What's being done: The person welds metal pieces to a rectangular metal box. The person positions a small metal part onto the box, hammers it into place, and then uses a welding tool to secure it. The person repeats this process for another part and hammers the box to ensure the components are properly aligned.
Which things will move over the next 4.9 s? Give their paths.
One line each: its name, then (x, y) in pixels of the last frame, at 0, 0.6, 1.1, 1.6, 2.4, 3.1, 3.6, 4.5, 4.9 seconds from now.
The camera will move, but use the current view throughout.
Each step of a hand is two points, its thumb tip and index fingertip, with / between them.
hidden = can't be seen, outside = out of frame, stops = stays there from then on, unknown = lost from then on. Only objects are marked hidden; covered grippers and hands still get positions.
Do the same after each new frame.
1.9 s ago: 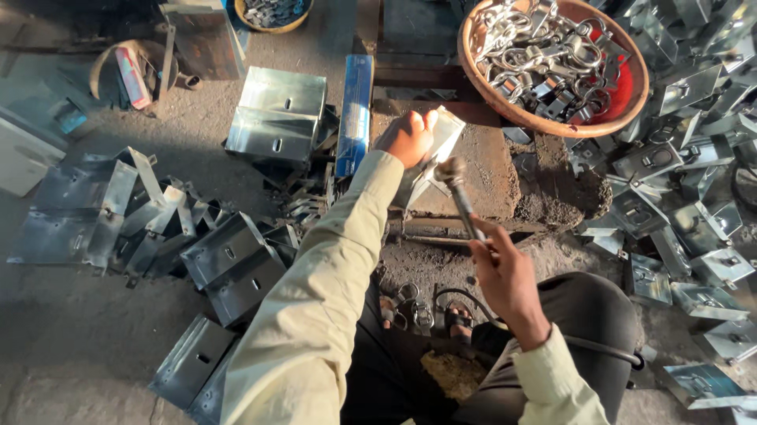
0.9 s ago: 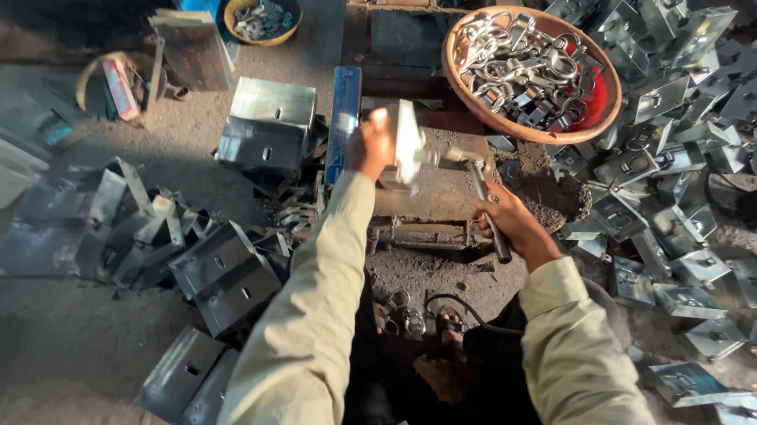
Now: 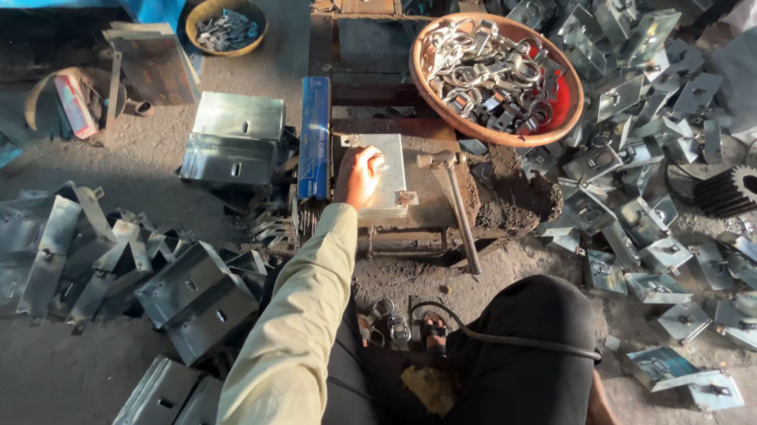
rectangular metal box with ring latch: (376, 175) (390, 178) (399, 176) stops
red and black electrode holder: hidden (587, 198) (428, 209) (421, 201) (418, 197) stops
left hand: (378, 160)/(379, 158) (383, 163)/(384, 158) (391, 168)/(389, 161) (392, 165)/(391, 161) (395, 169)/(396, 163) stops
right hand: (605, 346)/(563, 348) (616, 235)/(589, 222) (424, 229)/(439, 204) (401, 229)/(430, 204) (399, 227)/(427, 201) (400, 226)/(426, 201) (400, 224)/(424, 199) (396, 228)/(428, 200) (392, 228)/(425, 199)

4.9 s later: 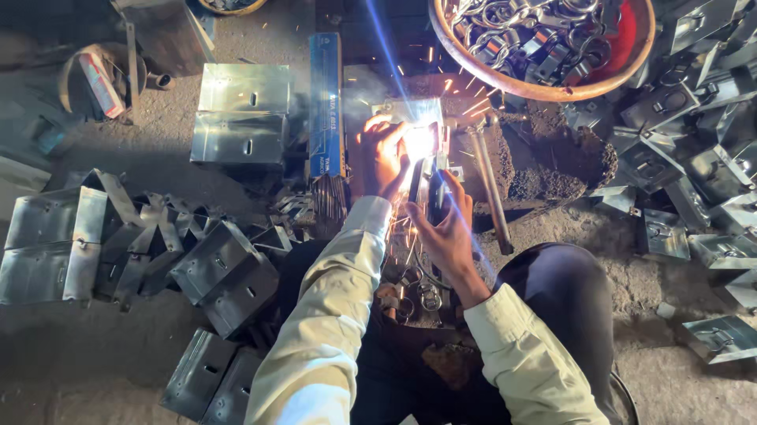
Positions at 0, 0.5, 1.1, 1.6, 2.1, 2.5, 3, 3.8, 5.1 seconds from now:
rectangular metal box with ring latch: (410, 141) (411, 143) (419, 145) (420, 154) stops
red and black electrode holder: (434, 168) (431, 169) (515, 179) (667, 193) (599, 137) (560, 148) (541, 160) (575, 140) (562, 262)
long welding rod: hidden hidden hidden hidden hidden (353, 296) (399, 381) (507, 204) (434, 244)
left hand: (406, 141)/(409, 126) (404, 138)/(408, 127) (409, 130)/(410, 127) (319, 204)/(299, 199) (329, 205)/(319, 189) (342, 353)/(332, 363) (358, 292)/(370, 290) (518, 170)/(521, 141) (454, 231)/(460, 220)
right hand: (407, 208)/(445, 171) (410, 207)/(444, 170) (498, 196)/(500, 191) (679, 205)/(646, 185) (585, 169)/(616, 143) (580, 164)/(579, 148) (565, 166)/(562, 151) (586, 169)/(596, 148) (564, 304)/(530, 266)

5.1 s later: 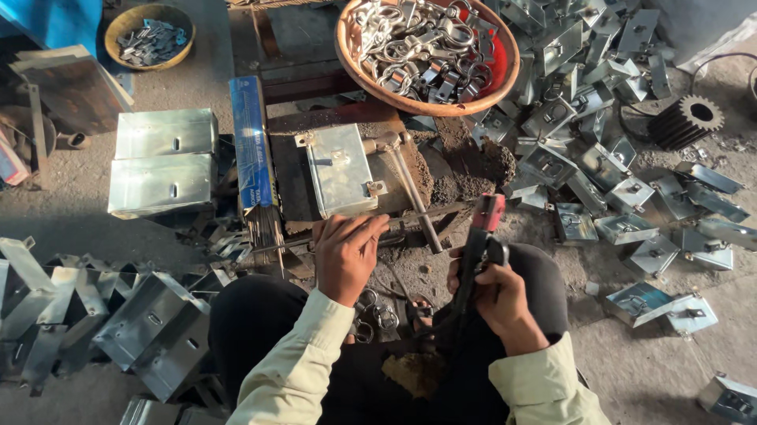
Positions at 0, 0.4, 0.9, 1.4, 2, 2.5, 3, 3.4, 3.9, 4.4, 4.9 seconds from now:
rectangular metal box with ring latch: (339, 169) (339, 169) (339, 169) (339, 169) (339, 169) (339, 158) (318, 154) (365, 192) (365, 181) (338, 165) (337, 170)
red and black electrode holder: (479, 242) (472, 240) (471, 237) (485, 236) (590, 296) hidden hidden hidden hidden hidden (643, 220)
long welding rod: (355, 230) (356, 227) (337, 227) (374, 215) (528, 140) (639, 308) (639, 308) (639, 308) (639, 308) (639, 308) (614, 129)
left hand: (381, 227)/(383, 215) (378, 228)/(383, 218) (365, 227)/(380, 210) (351, 214)/(353, 201) (358, 207)/(303, 186) (382, 193)/(313, 190) (285, 194)/(338, 191) (319, 232)/(384, 227) (318, 226)/(360, 209) (314, 207)/(284, 143) (304, 204)/(291, 174)
right hand: (486, 278)/(455, 252) (482, 278)/(447, 253) (467, 264)/(452, 252) (468, 270)/(463, 243) (585, 312)/(573, 280) (572, 310)/(553, 325) (592, 298)/(591, 290) (401, 195)/(432, 136) (608, 284)/(627, 262) (561, 295)/(524, 289) (631, 236)/(645, 207)

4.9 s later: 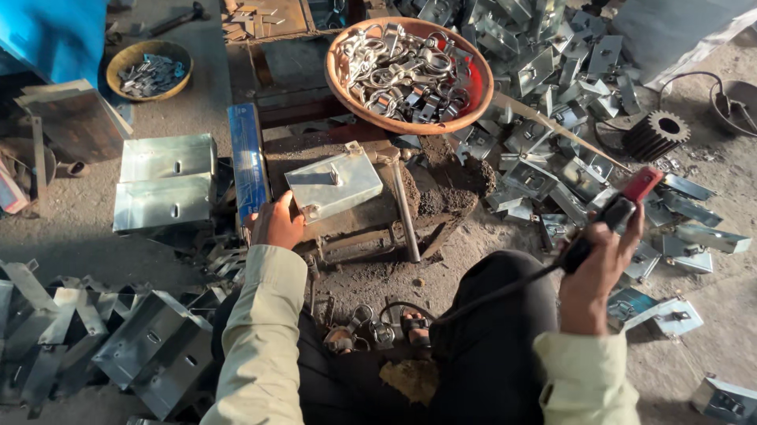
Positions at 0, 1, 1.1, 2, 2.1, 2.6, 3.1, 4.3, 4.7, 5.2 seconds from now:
red and black electrode holder: (612, 217) (544, 242) (578, 241) (437, 244) (440, 244) (476, 245) (475, 244) (484, 240) (526, 233) (362, 336)
long welding rod: (562, 132) (496, 176) (519, 179) (418, 163) (422, 165) (436, 170) (432, 171) (443, 172) (484, 135) (331, 230)
left hand: (304, 217)/(291, 190) (277, 192)/(268, 182) (270, 191)/(260, 182) (239, 207)/(229, 198) (239, 208)/(230, 199) (240, 204)/(233, 196) (240, 206)/(233, 197) (239, 210)/(232, 201) (234, 208)/(227, 200) (223, 211)/(214, 203)
right hand: (601, 232)/(614, 206) (505, 267)/(544, 239) (527, 264)/(587, 240) (415, 274)/(459, 236) (417, 273)/(463, 237) (440, 280)/(495, 240) (440, 280)/(493, 238) (462, 269)/(501, 230) (483, 264)/(539, 235) (358, 372)/(373, 329)

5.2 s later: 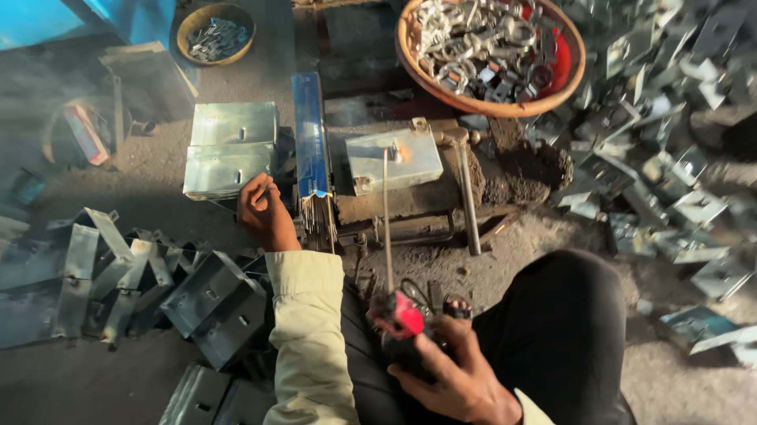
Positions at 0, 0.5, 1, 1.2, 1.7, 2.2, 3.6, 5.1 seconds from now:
red and black electrode holder: (406, 334) (386, 313) (379, 298) (364, 293) (327, 294) (324, 314) (331, 299) (603, 249)
long welding rod: (387, 222) (369, 215) (366, 213) (352, 219) (331, 220) (328, 210) (335, 229) hidden
left hand: (271, 185)/(263, 177) (269, 188)/(261, 179) (264, 191)/(257, 181) (259, 188)/(254, 179) (247, 199)/(240, 191) (235, 206)/(230, 199) (233, 206)/(227, 198) (293, 188)/(279, 172)
right hand: (397, 368)/(421, 331) (387, 352)/(374, 316) (383, 343)/(371, 304) (371, 340)/(356, 297) (352, 344)/(311, 299) (359, 352)/(311, 318) (363, 345)/(321, 304) (584, 279)/(562, 263)

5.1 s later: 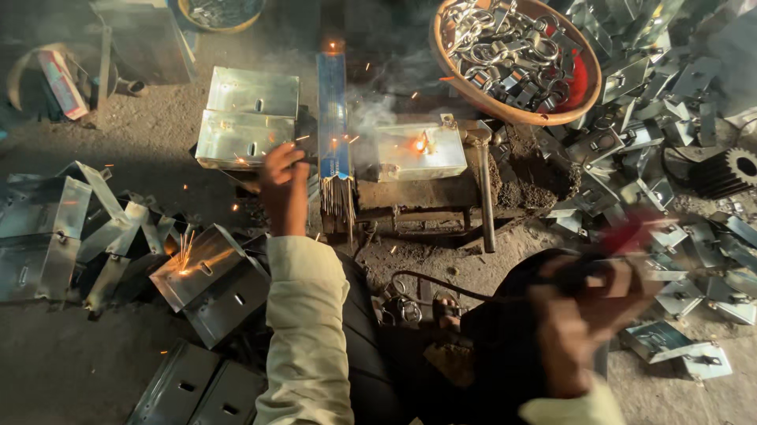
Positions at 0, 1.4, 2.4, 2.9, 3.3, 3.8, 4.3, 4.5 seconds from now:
rectangular metal box with ring latch: (420, 151) outside hidden hidden hidden hidden hidden hidden
slotted rectangular metal box: (228, 302) (228, 302) (228, 302) (218, 299) (324, 148) (444, 189) (456, 174) (455, 172)
left hand: (306, 164)/(293, 145) (616, 301)/(620, 244) (235, 339)/(216, 327) (176, 307)/(185, 310) (252, 181)/(258, 181) (456, 230)/(445, 210) (412, 177)/(408, 167) (416, 169)/(411, 159)
right hand: (582, 283)/(563, 267) (592, 343)/(578, 355) (452, 293)/(450, 279) (447, 288)/(441, 267) (445, 286)/(441, 264) (502, 161)/(502, 164) (468, 101)/(464, 99) (485, 91)/(495, 87)

